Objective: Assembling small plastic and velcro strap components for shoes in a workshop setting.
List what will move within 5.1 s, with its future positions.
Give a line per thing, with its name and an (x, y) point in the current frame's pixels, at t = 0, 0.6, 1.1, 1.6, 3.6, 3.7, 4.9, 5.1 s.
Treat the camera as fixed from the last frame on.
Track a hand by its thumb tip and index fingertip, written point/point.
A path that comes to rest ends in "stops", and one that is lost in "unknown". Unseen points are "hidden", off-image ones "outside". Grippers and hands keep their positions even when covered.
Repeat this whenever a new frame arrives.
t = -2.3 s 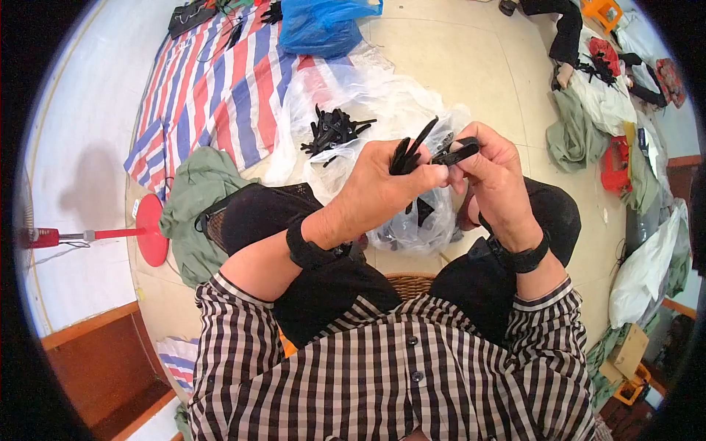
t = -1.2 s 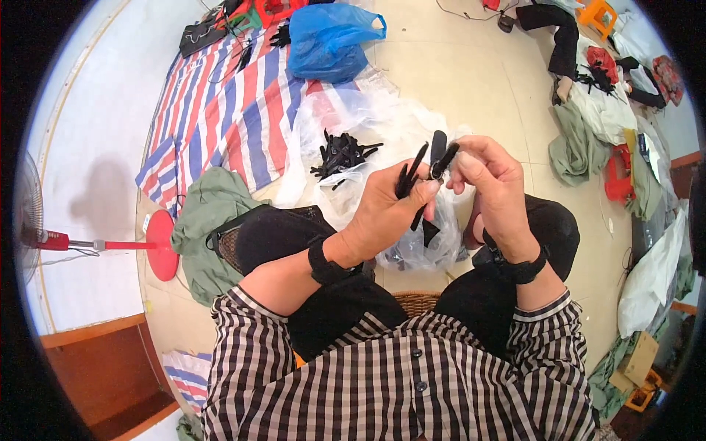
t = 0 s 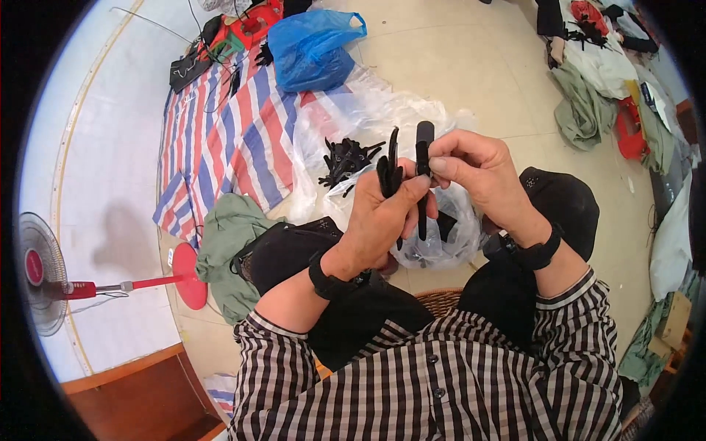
bunch of black velcro straps: (389, 180) (391, 169) (389, 164) (388, 163) (397, 176) (397, 176) (392, 215) (383, 198)
black velcro strap with buckle: (424, 171) (414, 156) (412, 154) (413, 154) (417, 161) (416, 162) (434, 204) (425, 192)
left hand: (423, 176)/(431, 192) (420, 168)/(421, 181) (417, 160)/(421, 174) (412, 164)/(416, 173) (415, 176)/(417, 183) (415, 177)/(417, 184) (427, 224)/(427, 227) (420, 199)/(426, 208)
right hand: (435, 162)/(431, 162) (436, 149)/(424, 138) (431, 142)/(424, 154) (428, 151)/(428, 165) (422, 172)/(421, 157) (423, 172)/(422, 157) (458, 163)/(448, 169) (471, 144)/(446, 151)

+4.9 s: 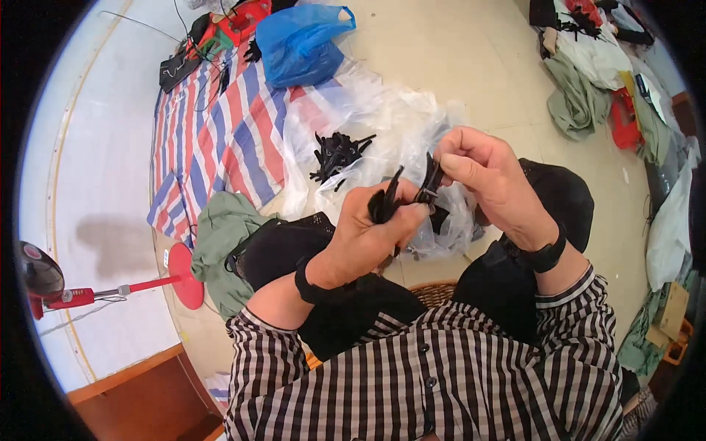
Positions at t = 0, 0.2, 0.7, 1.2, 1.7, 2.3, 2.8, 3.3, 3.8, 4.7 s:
bunch of black velcro straps: (384, 205) (374, 188) (384, 175) (380, 169) (401, 175) (404, 167) (397, 156) (404, 147) (417, 141) (411, 144)
black velcro strap with buckle: (426, 193) (417, 180) (418, 166) (419, 167) (435, 172) (435, 169) (433, 160) (433, 155) (447, 151) (442, 150)
left hand: (419, 213)/(419, 216) (412, 188)/(418, 196) (419, 179)/(420, 190) (417, 176)/(422, 189) (432, 193)/(429, 199) (431, 184)/(435, 185) (425, 177)/(421, 178) (429, 166)/(429, 161) (436, 155)/(435, 156) (435, 158)/(432, 155)
right hand: (449, 150)/(440, 156) (462, 130)/(437, 138) (423, 161)/(416, 164) (427, 158)/(423, 166) (430, 173)/(433, 171) (433, 170)/(443, 172) (432, 159)/(440, 154) (443, 166)/(442, 154) (445, 157)/(447, 143) (443, 157)/(446, 147)

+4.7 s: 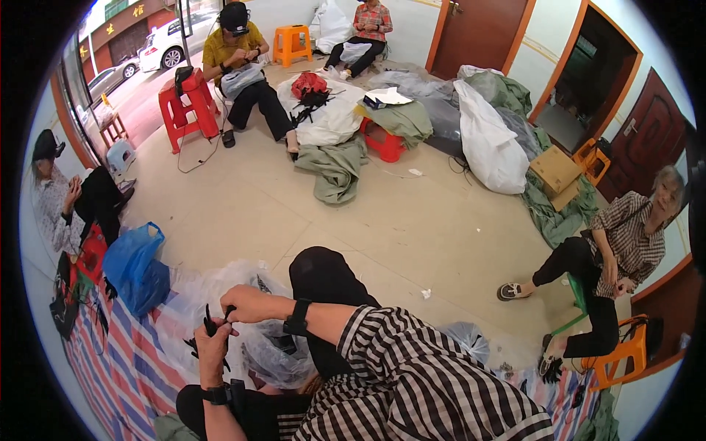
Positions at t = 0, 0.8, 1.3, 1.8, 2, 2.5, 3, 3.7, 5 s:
bunch of black velcro straps: (210, 326) (219, 321) (252, 344) (217, 332) (189, 343) (192, 343) (177, 340) (182, 339) (201, 322)
black velcro strap with buckle: (228, 318) (242, 313) (234, 328) hidden hidden hidden hidden hidden hidden
left hand: (228, 325)/(226, 324) (226, 323)/(222, 322) (262, 355)/(267, 352) (225, 338)/(226, 326) (189, 338)/(193, 326) (189, 337)/(199, 323) (175, 339)/(194, 333) (185, 341)/(200, 336) (213, 325)/(218, 327)
right hand: (231, 321)/(230, 313) (244, 314)/(248, 312) (236, 320)/(240, 322) (244, 321)/(246, 321) (271, 324)/(274, 327) (270, 303)/(272, 302) (276, 286)/(276, 285) (285, 296)/(285, 293) (223, 312)/(225, 314)

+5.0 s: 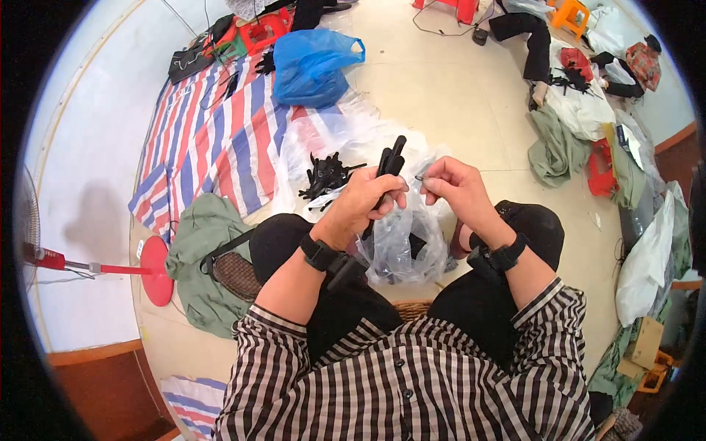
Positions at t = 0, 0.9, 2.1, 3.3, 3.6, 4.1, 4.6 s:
bunch of black velcro straps: (388, 169) (389, 179) (399, 190) (402, 181) (402, 189) (404, 185) (411, 165)
black velcro strap: hidden hidden (422, 187) (420, 192) (422, 195) (434, 188) (434, 176)
small metal buckle: (420, 178) (423, 182) (440, 168) (430, 184) (428, 191) (445, 178) (445, 173)
left hand: (401, 182)/(402, 187) (403, 177)/(413, 175) (409, 186)/(419, 197) (416, 188)/(419, 189) (418, 192)/(420, 194) (421, 191)/(422, 203) (419, 174)/(418, 176)
right hand: (426, 182)/(425, 184) (428, 188)/(424, 174) (450, 167)/(440, 161) (437, 188)/(428, 179) (436, 194)/(429, 185) (451, 181)/(444, 170) (454, 177)/(447, 171)

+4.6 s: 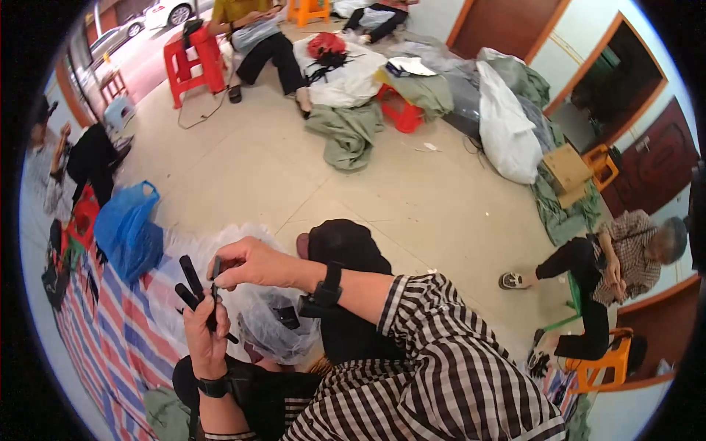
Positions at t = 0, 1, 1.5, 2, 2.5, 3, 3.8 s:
bunch of black velcro straps: (199, 295) (201, 286) (209, 293) (200, 300) (195, 315) (188, 328) (193, 331)
black velcro strap: (214, 291) (214, 273) (240, 251) (235, 291) (230, 306) (226, 317) (230, 333)
small metal buckle: (214, 287) hidden hidden (236, 290) (232, 304) (230, 313) (234, 330)
left hand: (207, 298)/(211, 296) (212, 284)/(218, 284) (219, 286)/(230, 288) (212, 294)/(225, 304) (210, 312)/(222, 319) (202, 324)/(217, 334) (205, 326)/(219, 338)
right hand: (220, 284)/(215, 282) (216, 275)/(210, 277) (237, 233)/(226, 235) (242, 298)/(234, 285) (236, 311)/(226, 300) (235, 324)/(223, 312) (244, 331)/(225, 324)

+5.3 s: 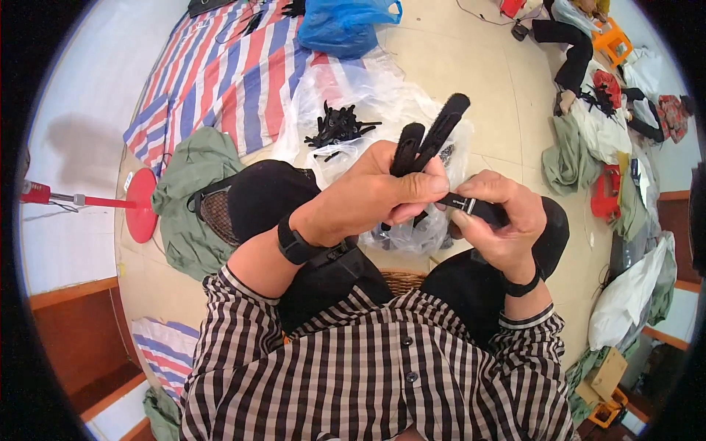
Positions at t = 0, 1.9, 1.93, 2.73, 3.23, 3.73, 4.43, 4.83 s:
bunch of black velcro straps: (416, 158) (468, 255) (475, 274) (485, 416) (476, 406) (461, 414) (477, 414) (476, 389)
black velcro strap: (468, 205) (535, 297) (539, 308) (539, 388) (532, 389) (527, 395) (523, 398) (518, 384)
small metal buckle: (470, 205) (538, 281) (540, 290) (542, 369) (537, 368) (530, 376) (529, 376) (519, 364)
left hand: (447, 180)/(438, 199) (527, 314)/(485, 292) (533, 330)/(490, 305) (538, 414)/(508, 397) (513, 413)/(506, 399) (502, 422)/(502, 405) (516, 426)/(498, 405) (494, 415)/(489, 391)
right hand: (450, 212)/(465, 192) (507, 291)/(543, 267) (512, 298)/(549, 275) (522, 345)/(563, 392) (513, 366)/(541, 372) (504, 363)/(549, 380) (495, 364)/(535, 385) (499, 346)/(531, 378)

